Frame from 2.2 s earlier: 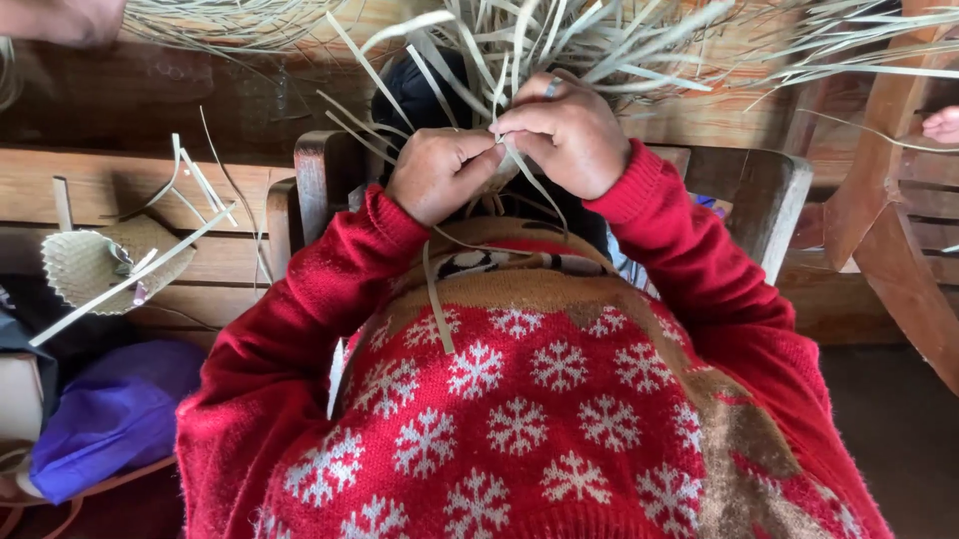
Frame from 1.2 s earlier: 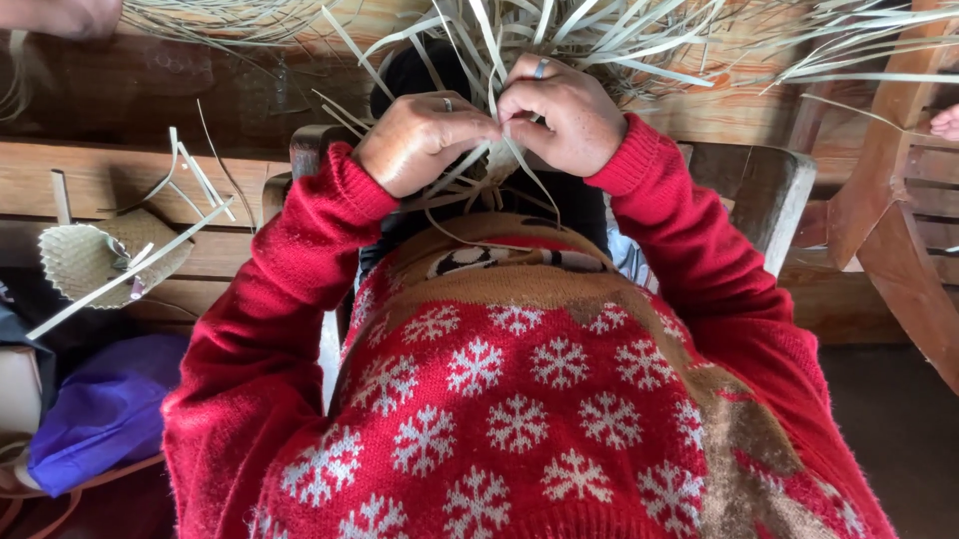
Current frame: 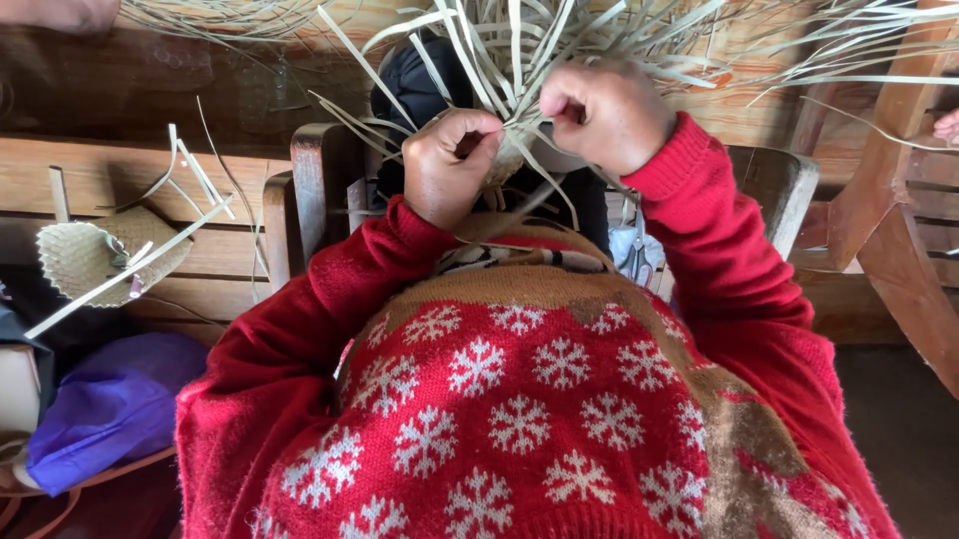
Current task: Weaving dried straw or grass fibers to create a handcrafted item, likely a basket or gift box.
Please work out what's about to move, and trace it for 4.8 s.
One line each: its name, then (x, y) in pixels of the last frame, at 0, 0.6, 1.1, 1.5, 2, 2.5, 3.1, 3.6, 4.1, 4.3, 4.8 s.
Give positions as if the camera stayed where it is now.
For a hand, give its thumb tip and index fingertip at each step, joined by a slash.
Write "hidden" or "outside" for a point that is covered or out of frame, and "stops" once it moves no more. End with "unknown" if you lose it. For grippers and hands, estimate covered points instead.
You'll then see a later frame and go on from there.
left hand: (496, 131)/(500, 129) (491, 129)/(497, 129) (500, 136)/(502, 127) (497, 133)/(499, 139) (495, 139)/(506, 142) (503, 140)/(501, 157) (497, 129)/(515, 118) (500, 129)/(511, 133) stops
right hand: (555, 107)/(553, 120) (503, 105)/(506, 111) (511, 110)/(511, 118) (513, 105)/(511, 123) (513, 111)/(520, 126) (488, 114)/(501, 122) (518, 149)/(518, 156) (532, 128)/(545, 127) (516, 102)/(516, 114) (515, 109)/(514, 113) (513, 117)/(541, 121)

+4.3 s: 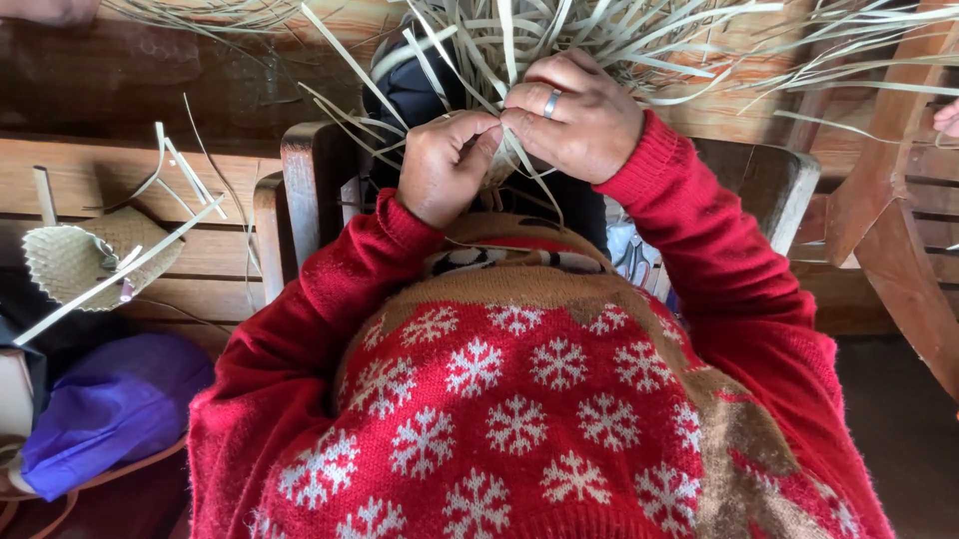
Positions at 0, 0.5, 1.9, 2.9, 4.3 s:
left hand: (498, 130)/(505, 127) (499, 126)/(507, 128) (508, 117)/(503, 131) (497, 107)/(509, 117) (502, 107)/(511, 107)
right hand: (511, 110)/(510, 115) (509, 119)/(538, 123) (517, 87)/(521, 103) (513, 132)/(518, 147) (523, 86)/(522, 98)

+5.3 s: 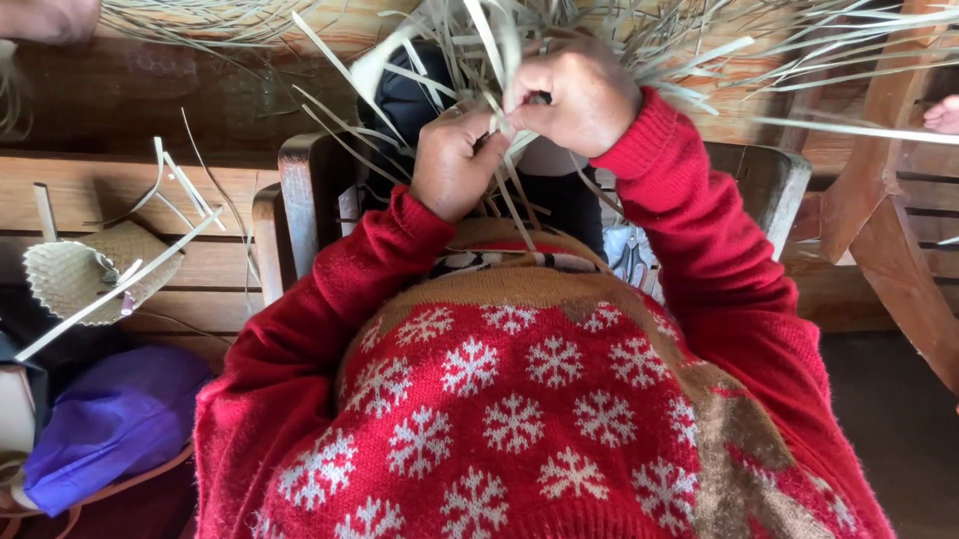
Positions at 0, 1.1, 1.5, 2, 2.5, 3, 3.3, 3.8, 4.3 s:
partly woven straw basket with long loose strands: (509, 132) (495, 135) (511, 137) (505, 130) (480, 146) (487, 154) (488, 154) (497, 134) (491, 135)
left hand: (510, 130)/(514, 129) (503, 128)/(501, 139) (514, 146)/(512, 150) (499, 131)/(500, 137) (436, 167)/(454, 186) (479, 166)/(477, 164) (488, 166)/(485, 171) (482, 157)/(480, 169) (479, 153)/(479, 165)
right hand: (503, 98)/(510, 118) (472, 211)/(487, 205) (489, 218)/(489, 211) (478, 183)/(495, 183) (448, 226)/(416, 236) (478, 196)/(489, 189) (475, 162)/(485, 172) (515, 91)/(519, 103) (500, 133)/(503, 143)

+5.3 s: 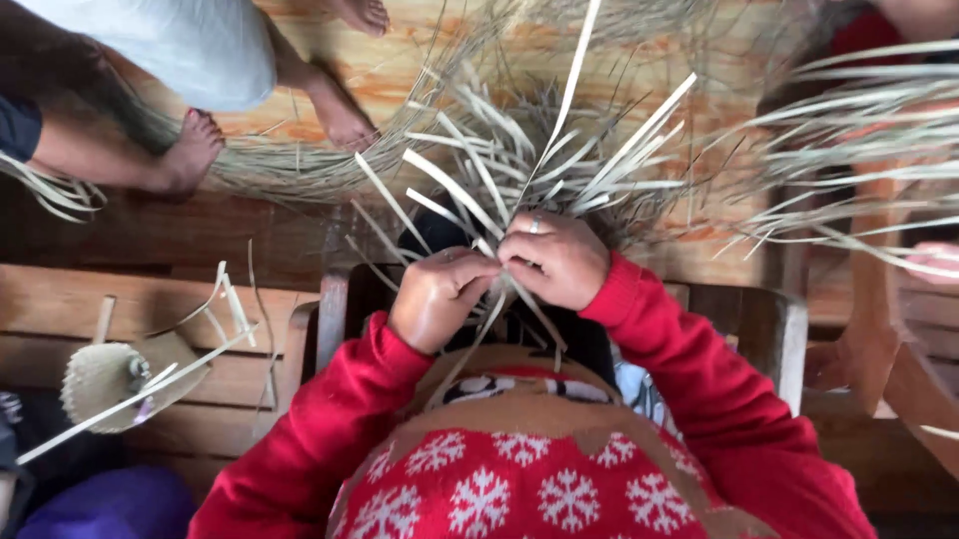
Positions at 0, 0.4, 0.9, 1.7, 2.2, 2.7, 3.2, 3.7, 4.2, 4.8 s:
left hand: (491, 273)/(504, 270) (498, 263)/(507, 262) (500, 263)/(507, 266) (496, 266)/(508, 266) (498, 267)/(505, 262) (505, 264)/(510, 272) (512, 261)/(516, 261) (513, 261)/(517, 255) (507, 257)/(514, 258) (499, 249)/(506, 252)
right hand: (505, 260)/(505, 262) (505, 253)/(509, 256) (514, 285)/(522, 266) (511, 249)/(512, 252) (517, 250)/(517, 253) (519, 252)/(519, 255) (521, 238)/(522, 244) (516, 270)/(515, 280) (524, 259)/(538, 258) (521, 265)/(515, 271)

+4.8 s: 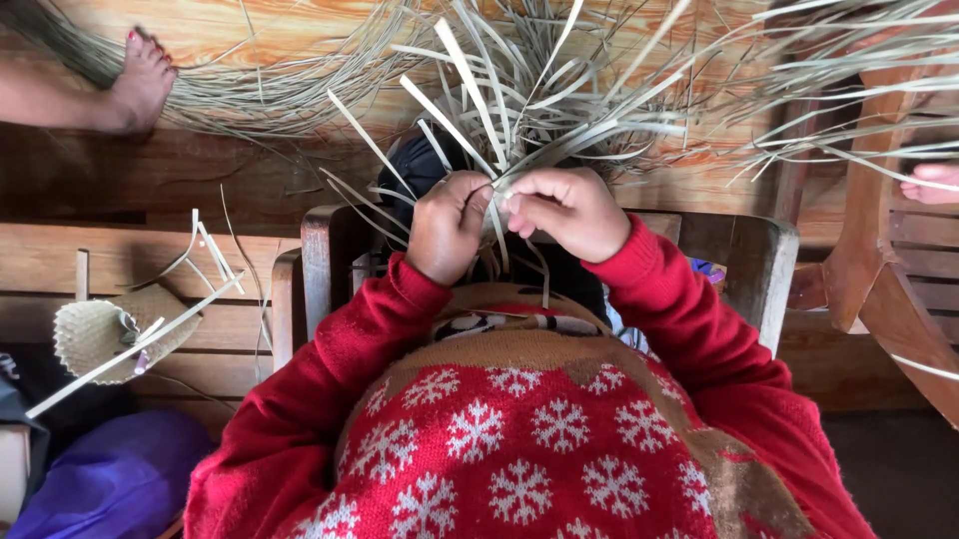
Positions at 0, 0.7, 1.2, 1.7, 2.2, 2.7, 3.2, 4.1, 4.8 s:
partly woven straw basket with long loose strands: (501, 195) (505, 191) (505, 190) (514, 192) (514, 193) (506, 192) (511, 193) (518, 189) (530, 184)
left hand: (487, 187)/(494, 190) (502, 189)/(500, 195) (498, 186)/(499, 184) (511, 193)/(512, 187) (508, 199)/(515, 191) (509, 188)/(514, 184) (505, 189)/(504, 191) (519, 191)/(519, 193) (527, 193)/(521, 197)
right hand: (509, 205)/(504, 211) (499, 174)/(506, 175) (502, 169)/(509, 175) (495, 180)/(507, 172) (505, 182)/(511, 183) (510, 227)/(516, 226) (526, 205)/(519, 208) (506, 188)/(522, 176) (526, 256)/(532, 244)

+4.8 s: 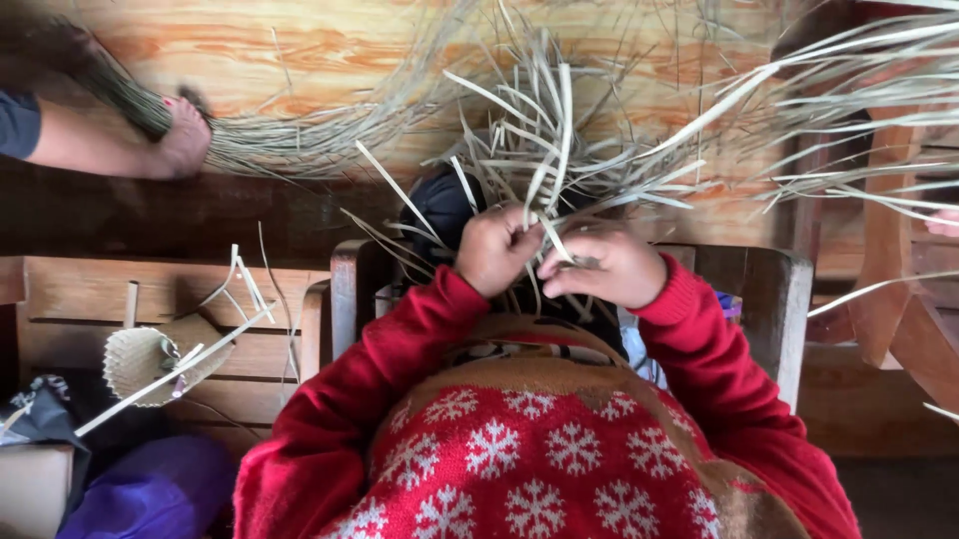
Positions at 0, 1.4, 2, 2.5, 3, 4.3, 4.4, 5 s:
partly woven straw basket with long loose strands: (545, 222) (489, 216) (502, 223) (495, 226) (498, 237) (518, 252) (520, 249) (525, 246)
left hand: (543, 229)/(538, 234) (478, 221)/(471, 207) (493, 225)/(479, 238) (463, 255)/(467, 250) (472, 233)/(479, 235) (511, 256)/(516, 253) (512, 260)/(518, 251) (513, 248)/(513, 255)
right hand: (542, 288)/(548, 277) (495, 232)/(492, 219) (439, 342)/(430, 346) (483, 276)/(464, 279) (508, 270)/(515, 268) (516, 231)/(505, 243) (524, 217)/(513, 233) (533, 217)/(522, 221)

